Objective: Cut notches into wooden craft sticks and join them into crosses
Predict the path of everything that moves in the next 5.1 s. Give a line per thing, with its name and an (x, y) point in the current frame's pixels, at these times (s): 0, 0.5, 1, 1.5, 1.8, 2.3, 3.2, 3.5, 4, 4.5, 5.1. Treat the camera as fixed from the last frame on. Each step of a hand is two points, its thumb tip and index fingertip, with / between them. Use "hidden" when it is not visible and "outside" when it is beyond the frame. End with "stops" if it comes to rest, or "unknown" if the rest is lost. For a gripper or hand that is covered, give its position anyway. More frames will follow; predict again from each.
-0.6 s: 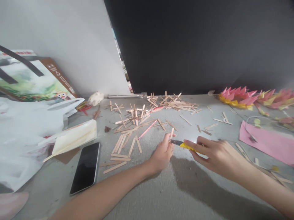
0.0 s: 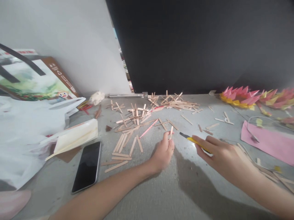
yellow utility knife: (193, 141) (185, 142) (185, 142) (187, 142) (188, 142) (188, 142) (195, 133) (193, 150) (186, 151) stops
wooden craft stick: (171, 133) (170, 131) (171, 132) (173, 131) (167, 137) (167, 137) (177, 147) stops
left hand: (174, 139)/(174, 137) (173, 135)/(169, 139) (173, 136)/(169, 140) (173, 135)/(169, 140) (174, 135)/(174, 140) (174, 135)/(174, 142) (175, 143)/(169, 155) (176, 155)/(182, 144) (175, 153)/(182, 147) (176, 154)/(182, 144) (176, 154)/(182, 144)
right hand: (201, 147)/(193, 140) (193, 147)/(186, 139) (192, 147)/(186, 140) (194, 147)/(188, 139) (194, 145)/(189, 138) (193, 145)/(188, 138) (198, 138)/(193, 133) (194, 154)/(189, 150) (193, 156)/(186, 150) (191, 153)/(184, 148) (192, 153)/(185, 149)

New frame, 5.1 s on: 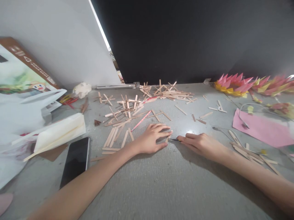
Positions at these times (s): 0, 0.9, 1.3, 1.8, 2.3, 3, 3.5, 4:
right hand: (185, 143)/(178, 139) (183, 144)/(177, 140) (184, 145)/(177, 140) (187, 146)/(177, 141) (191, 150)/(178, 141) (184, 148)/(177, 141) (186, 148)/(177, 142) (196, 153)/(179, 143)

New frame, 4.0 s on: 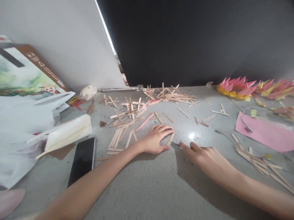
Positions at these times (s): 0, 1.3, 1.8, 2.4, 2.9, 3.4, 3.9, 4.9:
yellow utility knife: (180, 146) (186, 133) (195, 135) (207, 137) stops
wooden craft stick: (170, 139) (165, 138) (165, 119) (174, 115) (170, 117) (173, 119) (175, 120) (172, 123)
wooden stick cross: (158, 117) (158, 117) (158, 117) (158, 117) (161, 119) (164, 122) (166, 122) (169, 126)
left hand: (171, 149)/(177, 134) (168, 149)/(169, 131) (171, 126)/(164, 113) (155, 122)/(156, 120) (155, 122)/(158, 122) (156, 124)/(161, 124) (161, 125)/(163, 125) (164, 128)/(168, 126)
right hand: (198, 155)/(181, 145) (188, 136)/(185, 131) (169, 120)/(169, 128) (177, 118)/(170, 117) (176, 118)/(176, 121) (177, 118)/(176, 122) (177, 119)/(175, 124) (175, 122)/(174, 126)

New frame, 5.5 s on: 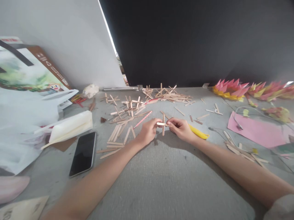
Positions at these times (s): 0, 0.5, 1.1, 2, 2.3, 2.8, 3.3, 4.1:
wooden stick cross: (164, 125) (165, 119) (165, 121) (165, 122) (167, 126) stops
left hand: (157, 124)/(161, 125) (157, 117)/(164, 117) (164, 121)/(164, 122) (165, 122)/(165, 124) (168, 124)/(168, 127) (170, 126)/(170, 130) (167, 124)/(167, 127) (166, 125)/(167, 129)
right hand: (168, 123)/(167, 128) (169, 120)/(169, 123) (167, 123)/(164, 119) (168, 123)/(166, 122) (170, 121)/(169, 119) (172, 121)/(172, 126) (170, 124)/(169, 121) (169, 126)/(164, 127)

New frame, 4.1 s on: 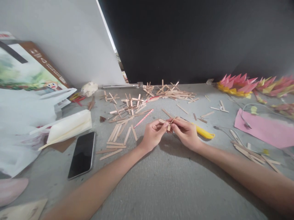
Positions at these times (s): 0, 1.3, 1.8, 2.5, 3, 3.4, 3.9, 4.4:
wooden craft stick: (165, 122) (171, 127) (170, 128) (171, 124) (165, 120) stops
right hand: (172, 125)/(166, 126) (174, 123)/(175, 128) (176, 123)/(175, 128) (173, 118)/(173, 121) (176, 120)/(171, 116) (171, 124)/(169, 123) (171, 126)/(166, 117) (171, 127)/(165, 119)

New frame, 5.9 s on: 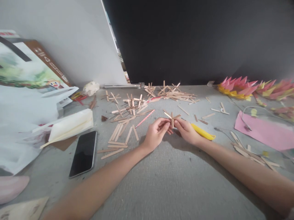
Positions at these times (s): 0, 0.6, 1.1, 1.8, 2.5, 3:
wooden craft stick: (170, 117) (169, 120) (168, 124) (167, 123) (164, 116) (164, 117)
wooden stick cross: (173, 120) (171, 120) (170, 121) (170, 122) (168, 118) (167, 118)
left hand: (170, 123)/(170, 123) (174, 126)/(170, 117) (176, 130)/(169, 111) (176, 130)/(170, 114) (168, 121)/(165, 118) (167, 120)/(165, 119)
right hand: (174, 122)/(171, 128) (173, 122)/(167, 122) (173, 124)/(166, 124) (174, 124)/(168, 127) (171, 122)/(167, 118) (171, 120)/(169, 120)

